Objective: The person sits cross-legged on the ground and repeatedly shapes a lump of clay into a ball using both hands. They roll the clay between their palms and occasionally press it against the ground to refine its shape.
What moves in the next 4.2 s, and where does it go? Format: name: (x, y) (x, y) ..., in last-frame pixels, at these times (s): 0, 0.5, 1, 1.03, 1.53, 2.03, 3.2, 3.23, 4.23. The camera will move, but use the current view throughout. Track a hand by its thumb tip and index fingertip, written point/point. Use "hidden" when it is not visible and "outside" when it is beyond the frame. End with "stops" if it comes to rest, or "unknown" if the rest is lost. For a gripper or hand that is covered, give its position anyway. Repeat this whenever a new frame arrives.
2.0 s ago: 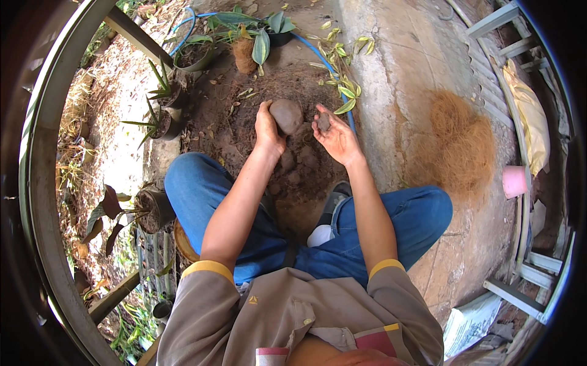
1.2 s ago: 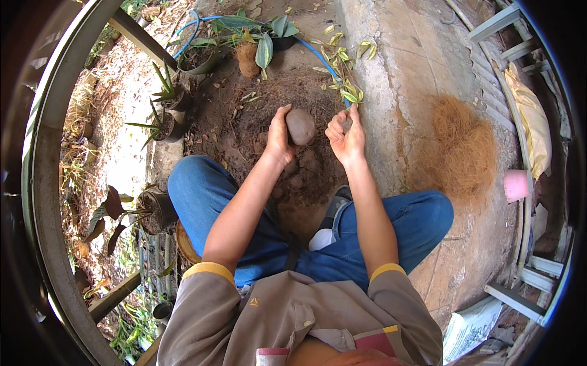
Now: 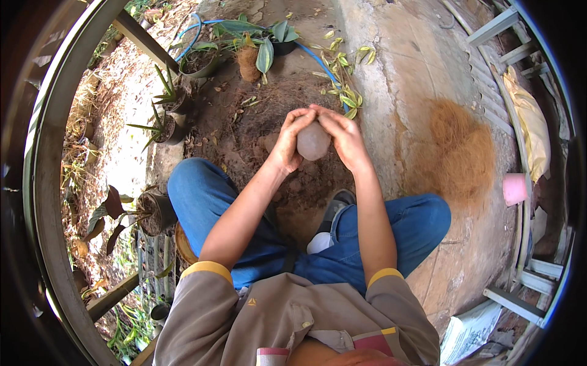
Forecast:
large brown clay ball: (313, 141) (305, 132) (301, 127) (302, 126) (299, 123) (301, 125) (294, 123) stops
left hand: (308, 114)/(315, 113) (302, 107)/(300, 110) (314, 117)/(299, 110) (315, 119)/(299, 111) (305, 113)/(297, 105) (301, 113)/(296, 107) (302, 108)/(292, 107) (303, 109)/(291, 107) (304, 106)/(284, 110)
right hand: (329, 114)/(318, 108) (318, 122)/(322, 106) (315, 128)/(319, 112) (314, 129)/(318, 113) (315, 123)/(319, 113) (318, 117)/(320, 106) (315, 125)/(315, 117) (316, 125)/(316, 117) (340, 119)/(343, 116)

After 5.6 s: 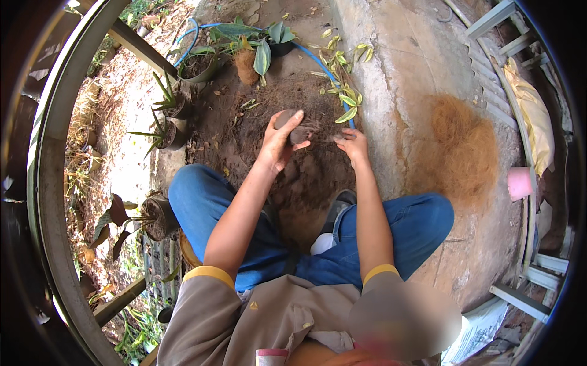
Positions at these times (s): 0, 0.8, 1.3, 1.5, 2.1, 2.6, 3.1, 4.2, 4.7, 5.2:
large brown clay ball: (293, 127) (303, 133) (315, 135) (311, 134) (308, 136) (292, 128) (320, 137) (311, 128) (315, 139) (319, 146)
left hand: (302, 114)/(291, 112) (305, 116)/(299, 116) (327, 135)/(294, 109) (319, 130)/(297, 107) (303, 119)/(302, 103) (276, 110)/(286, 112) (322, 115)/(292, 100) (302, 112)/(299, 106) (291, 114)/(317, 117) (279, 106)/(324, 118)
right hand: (339, 139)/(344, 133) (341, 111)/(333, 108) (326, 113)/(313, 120) (324, 114)/(309, 114) (311, 134)/(306, 109) (302, 135)/(303, 121) (337, 111)/(314, 113) (329, 114)/(314, 107) (328, 113)/(314, 114) (311, 127)/(307, 122)

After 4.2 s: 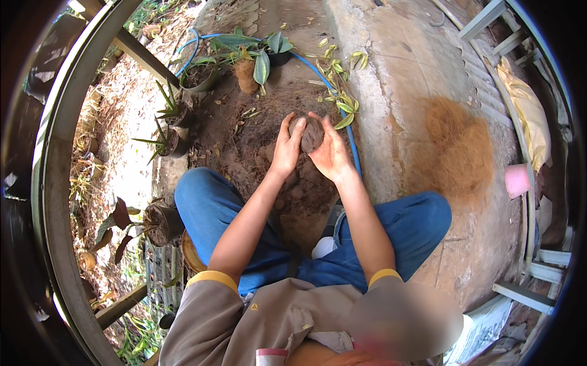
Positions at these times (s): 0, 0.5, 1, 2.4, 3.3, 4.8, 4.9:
large brown clay ball: (308, 134) (312, 144) (316, 150) (313, 147) (316, 139) (313, 133) (311, 134)
left hand: (299, 119)/(296, 114) (289, 120)/(313, 123) (277, 114)/(321, 124) (263, 115)/(291, 116) (287, 116)/(316, 121) (310, 123)/(303, 100) (313, 124)/(303, 102)
right hand: (325, 120)/(310, 114) (324, 119)/(311, 120) (308, 131)/(304, 127) (326, 125)/(311, 127) (337, 121)/(324, 113) (325, 119)/(316, 105) (326, 119)/(316, 106)

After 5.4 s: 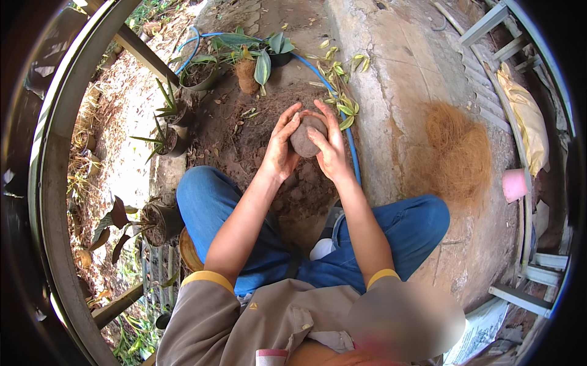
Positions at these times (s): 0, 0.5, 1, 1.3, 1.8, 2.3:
large brown clay ball: (308, 136) (311, 153) (307, 148) (317, 151) (308, 157) (310, 158)
left hand: (295, 116)/(298, 105) (273, 110)/(279, 109) (270, 114)/(314, 122) (274, 112)/(320, 124) (261, 113)/(283, 116) (269, 112)/(275, 103)
right hand: (309, 130)/(315, 104) (315, 127)/(300, 130) (311, 127)/(305, 128) (313, 133)/(306, 131) (302, 138)/(297, 137) (306, 126)/(297, 134)

